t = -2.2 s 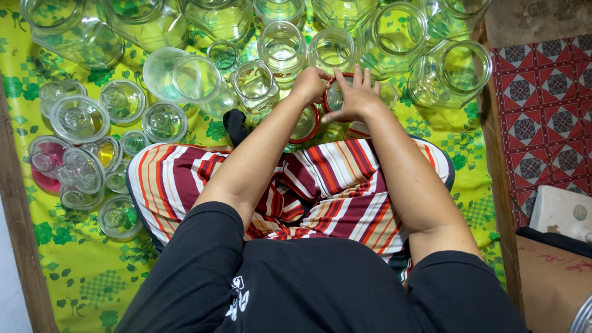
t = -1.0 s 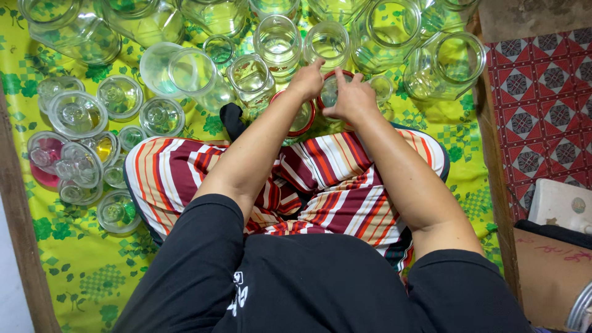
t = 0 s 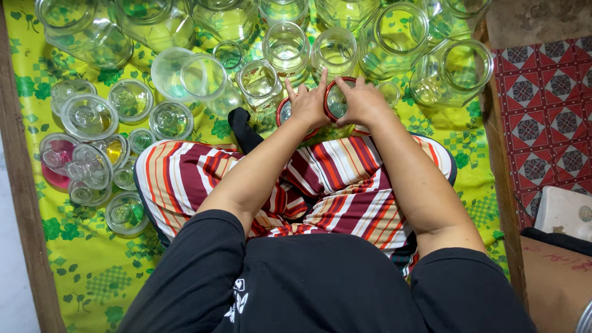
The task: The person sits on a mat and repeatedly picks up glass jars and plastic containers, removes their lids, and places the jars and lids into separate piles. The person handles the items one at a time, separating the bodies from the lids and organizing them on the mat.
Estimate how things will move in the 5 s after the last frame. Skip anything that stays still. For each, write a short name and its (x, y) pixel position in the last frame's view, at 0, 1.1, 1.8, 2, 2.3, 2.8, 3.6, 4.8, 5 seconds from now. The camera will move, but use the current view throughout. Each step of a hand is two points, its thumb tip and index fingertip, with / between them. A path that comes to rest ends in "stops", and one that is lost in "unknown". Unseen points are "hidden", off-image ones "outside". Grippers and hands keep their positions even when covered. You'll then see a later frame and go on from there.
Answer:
clear glass knob lid: (171, 122) (171, 122) (167, 127) (145, 125) (161, 134) (216, 124) (250, 113) (367, 121) (446, 88)
left hand: (333, 125)/(322, 65) (179, 119)/(171, 103) (170, 138)/(166, 119) (149, 136)/(139, 114) (171, 149)/(149, 114) (166, 186)/(164, 175) (171, 120)/(169, 121) (344, 93)/(360, 96) (405, 100)/(403, 91)
right hand: (340, 130)/(337, 79) (322, 111)/(309, 72) (250, 154)/(237, 138) (238, 153)/(227, 140) (191, 137)/(186, 109) (228, 115)/(227, 90) (266, 102)/(269, 80) (355, 136)/(377, 90) (428, 92)/(459, 69)

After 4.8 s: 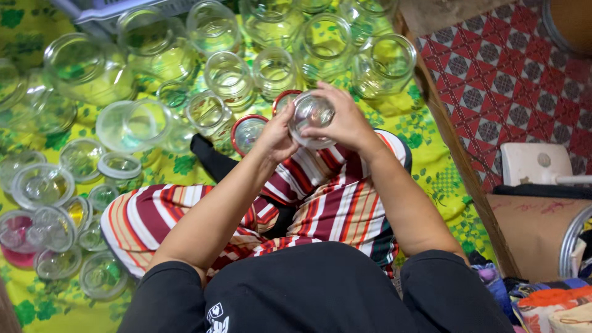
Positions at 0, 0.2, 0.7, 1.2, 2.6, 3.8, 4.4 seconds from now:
clear glass knob lid: (314, 119) (373, 74) (402, 51) (401, 53) (388, 55) stops
clear glass knob lid: (52, 229) (52, 229) (52, 229) (52, 229) (51, 228) (281, 111) (326, 29)
left hand: (288, 101)/(304, 100) (343, 94)/(342, 87) (378, 134)/(377, 116) (374, 140)/(374, 131) (58, 214)/(21, 219) (259, 113)/(269, 106) (276, 131)/(282, 123)
right hand: (306, 135)/(313, 90) (360, 82)/(381, 56) (387, 52)/(420, 33) (391, 53)/(417, 35) (157, 190)/(143, 184) (280, 118)/(287, 85) (317, 32)/(342, 11)

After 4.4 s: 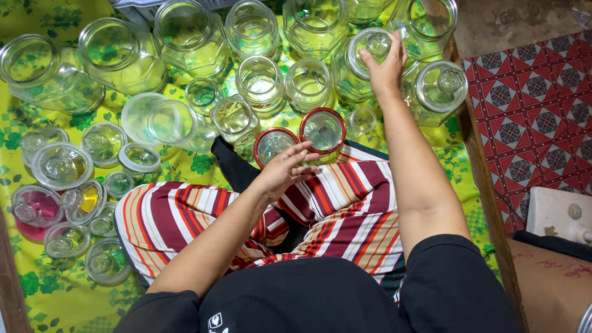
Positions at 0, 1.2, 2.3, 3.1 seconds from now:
clear glass knob lid: (372, 53) (344, 63) stops
large clear glass knob lid: (62, 166) (62, 166) (68, 167) (183, 150)
left hand: (304, 152)/(310, 143) (226, 149)/(233, 137) (90, 165)/(66, 154) (211, 165)/(159, 115)
right hand: (361, 53)/(391, 35) (251, 136)/(250, 114) (227, 176)/(222, 162) (201, 180)/(161, 128)

